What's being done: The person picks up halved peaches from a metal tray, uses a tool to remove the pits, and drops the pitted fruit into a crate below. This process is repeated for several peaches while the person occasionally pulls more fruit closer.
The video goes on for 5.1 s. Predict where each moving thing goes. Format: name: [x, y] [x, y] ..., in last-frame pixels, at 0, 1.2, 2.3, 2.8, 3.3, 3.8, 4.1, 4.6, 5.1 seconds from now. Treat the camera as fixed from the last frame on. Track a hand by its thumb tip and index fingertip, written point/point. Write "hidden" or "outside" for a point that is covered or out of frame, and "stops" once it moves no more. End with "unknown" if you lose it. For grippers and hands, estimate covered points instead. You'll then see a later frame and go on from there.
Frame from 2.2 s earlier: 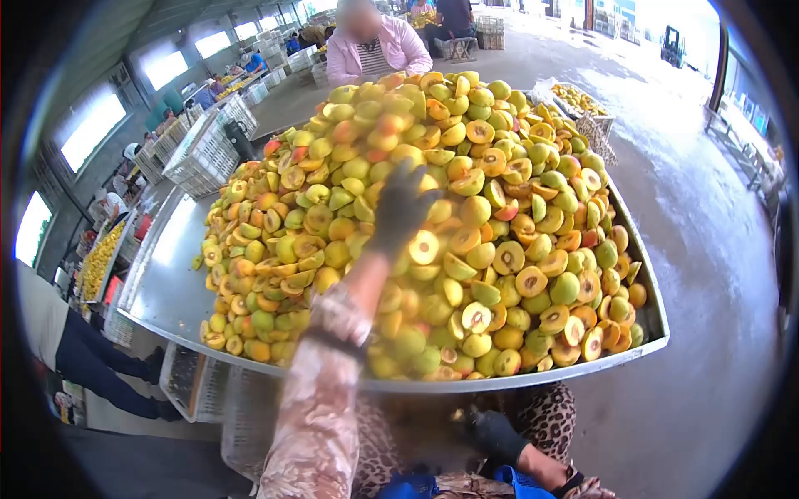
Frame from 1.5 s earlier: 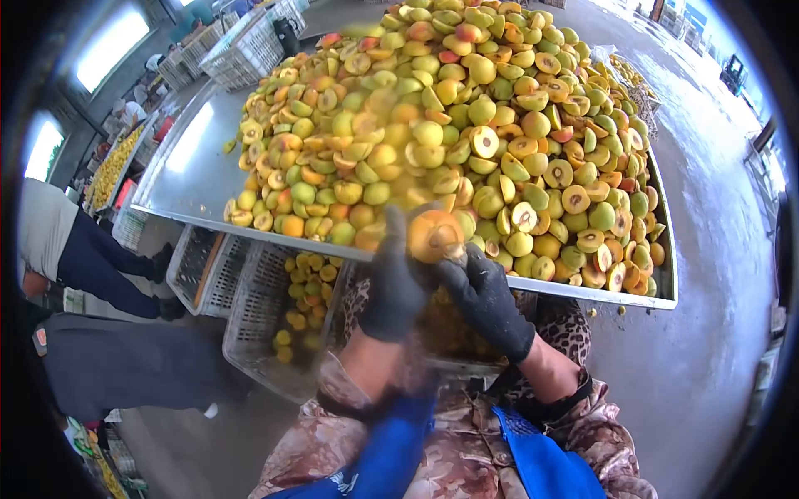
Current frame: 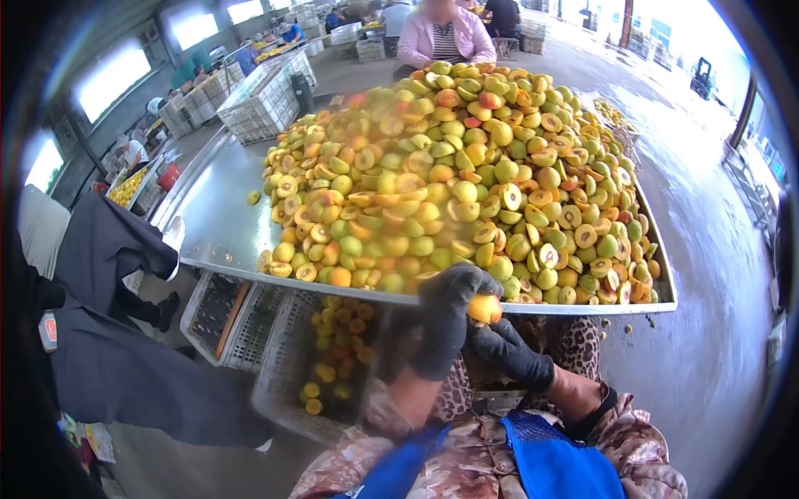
metal pitting tool: [478, 323] hidden [570, 303] [556, 304] [563, 317] [566, 322] [550, 333] [521, 353] [541, 344]
orange peach half: hidden hidden [554, 290] [554, 289] [575, 294] [572, 305] [577, 324] [497, 313] hidden
left hand: [474, 269]/[489, 294] [562, 164]/[568, 139] [540, 286]/[550, 266] [538, 268]/[553, 265] [563, 267]/[578, 280] [567, 272]/[580, 289] [589, 288]/[588, 301] [459, 287]/[485, 296] [552, 184]/[545, 157]
right hand: [475, 334]/[460, 327] [527, 360]/[526, 348] [563, 314]/[556, 309] [550, 318]/[551, 305] [555, 326]/[555, 304] [563, 335]/[545, 333] [554, 348]/[544, 345] [518, 362]/[504, 355] [539, 362]/[542, 349]

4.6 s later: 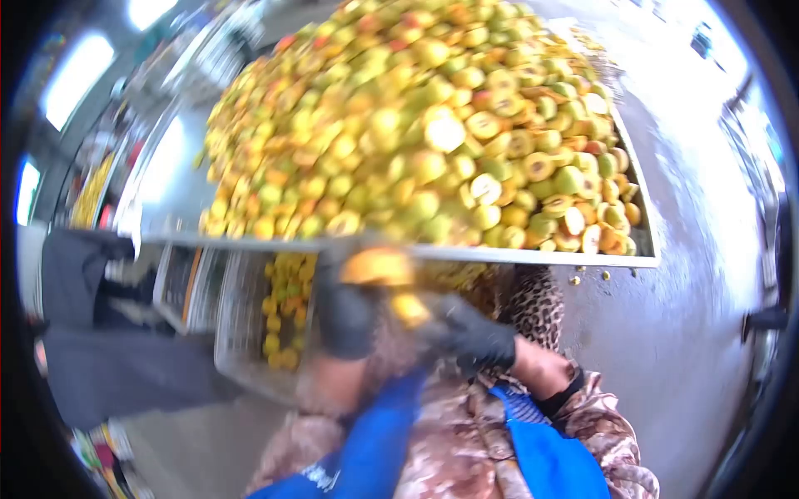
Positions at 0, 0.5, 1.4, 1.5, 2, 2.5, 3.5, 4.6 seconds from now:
metal pitting tool: [418, 317] [469, 300] [456, 235] [454, 238] [445, 257] [447, 283] [463, 310] [472, 242]
yellow peach half: hidden hidden [437, 208] [431, 215] [434, 240] [452, 268] hidden hidden
yellow peach half: [443, 130] [443, 130] [443, 130] [443, 130] [443, 130] [443, 130] [443, 130] [460, 226]
left hand: [327, 238]/[358, 248] [477, 102]/[465, 70] [404, 207]/[422, 181] [401, 212]/[419, 183] [403, 223]/[436, 214] [428, 226]/[466, 238] [273, 222]/[269, 212] [428, 212]/[452, 192]
right hand: [409, 331]/[401, 317] [466, 321]/[472, 305] [446, 258]/[451, 247] [440, 259]/[444, 250] [425, 277]/[441, 261] [432, 301]/[424, 273] [452, 323]/[457, 308] [459, 262]/[468, 242]

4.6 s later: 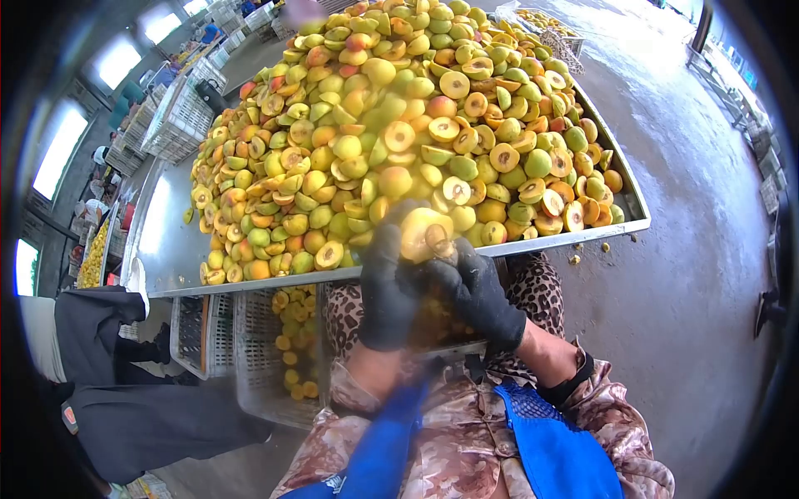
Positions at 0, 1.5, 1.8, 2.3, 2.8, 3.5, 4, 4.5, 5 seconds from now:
metal pitting tool: [442, 247] [454, 273] [462, 277] [460, 285] [450, 294] [440, 307] [434, 314] [476, 298] [480, 267]
yellow peach half: [424, 235] [440, 270] [451, 268] [450, 264] [448, 280] [468, 306] [324, 290] hidden hidden
yellow peach half: [398, 136] [398, 136] [398, 136] [398, 136] [398, 136] [398, 136] [398, 136] [410, 161] [427, 200]
left hand: [387, 229]/[410, 204] [394, 251]/[440, 239] [406, 251]/[444, 240] [402, 245]/[442, 236] [409, 269]/[442, 252] [450, 248]/[480, 275] [281, 268]/[315, 271] [402, 139]/[389, 128] [419, 193]/[427, 171]
right hand: [431, 269]/[439, 247] [441, 294]/[455, 272] [450, 295]/[462, 274] [440, 309]/[441, 282] [440, 319]/[428, 301] [443, 322]/[428, 303] [426, 324]/[419, 300] [468, 311]/[475, 310] [470, 283]/[467, 265]

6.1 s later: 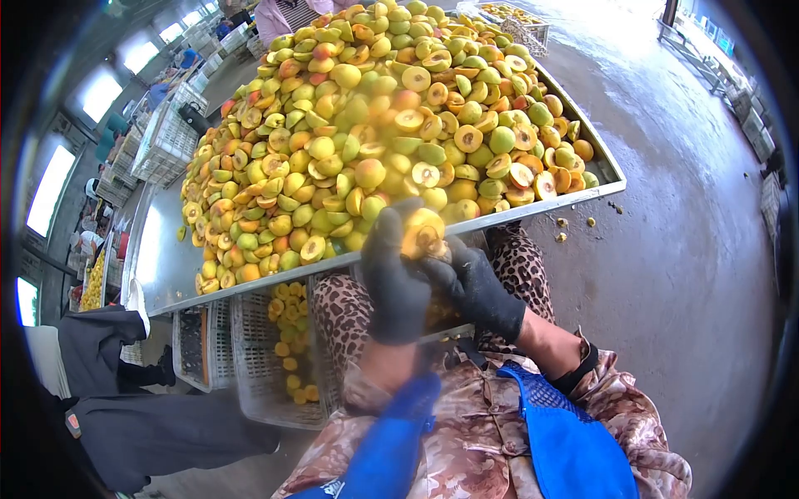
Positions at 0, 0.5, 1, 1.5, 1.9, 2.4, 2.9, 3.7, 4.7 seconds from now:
metal pitting tool: [437, 248] [444, 268] [432, 281] [420, 294] [411, 304] [453, 283] [424, 246] [460, 258] hidden
yellow peach half: [421, 233] [435, 248] [448, 248] [469, 273] [315, 283] hidden hidden hidden hidden
yellow peach half: hidden hidden hidden hidden hidden [377, 160] [405, 231] [448, 245] hidden
left hand: [380, 219]/[418, 208] [402, 214]/[439, 218] [435, 217]/[441, 219] [464, 236]/[466, 256] [276, 262]/[307, 267] [379, 164]/[375, 152] [373, 223]/[396, 210] [423, 225]/[445, 217] [635, 223]/[626, 240]
right hand: [421, 268]/[435, 253] [433, 281]/[425, 266] [433, 286]/[422, 286] [443, 309]/[433, 309] [410, 314]/[400, 315] [445, 293]/[456, 289] [412, 260]/[414, 254] [448, 270]/[445, 262] [552, 284]/[548, 253]

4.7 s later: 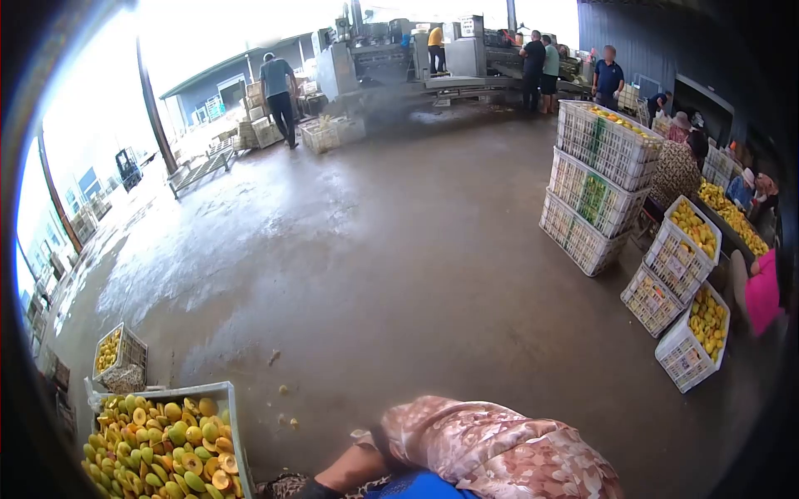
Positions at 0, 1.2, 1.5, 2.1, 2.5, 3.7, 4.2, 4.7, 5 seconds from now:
left hand: [210, 479]/[228, 476] outside outside outside outside unknown

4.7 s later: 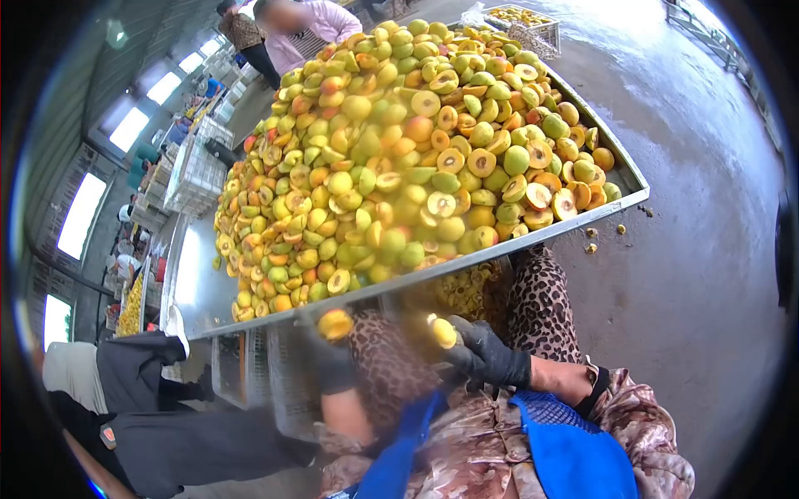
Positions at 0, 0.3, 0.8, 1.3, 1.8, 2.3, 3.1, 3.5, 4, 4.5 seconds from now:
metal pitting tool: [439, 328] [451, 330] [528, 282] [498, 268] [500, 294] [479, 292] [415, 368] [453, 322] [494, 243] [462, 277]
yellow peach half: [482, 162] [482, 162] [481, 166] [491, 255] [495, 281] [471, 281] [359, 325] hidden hidden hidden
yellow peach half: hidden hidden hidden hidden hidden hidden hidden hidden [452, 222] [419, 287]
left hand: [307, 314]/[321, 307] [386, 212]/[375, 193] [484, 171]/[484, 156] [475, 243]/[495, 240] [471, 255]/[499, 265] [433, 257]/[467, 262] [321, 308]/[351, 310] [377, 204]/[368, 187] [448, 234]/[448, 208] [412, 290]/[416, 267]
right hand: [442, 348]/[436, 335] [450, 344]/[461, 336] [515, 298]/[517, 292] [486, 284]/[488, 269] [487, 308]/[493, 283] [471, 313]/[473, 304] [422, 379]/[410, 364] [449, 341]/[459, 327] [485, 257]/[473, 261] [449, 299]/[449, 287]

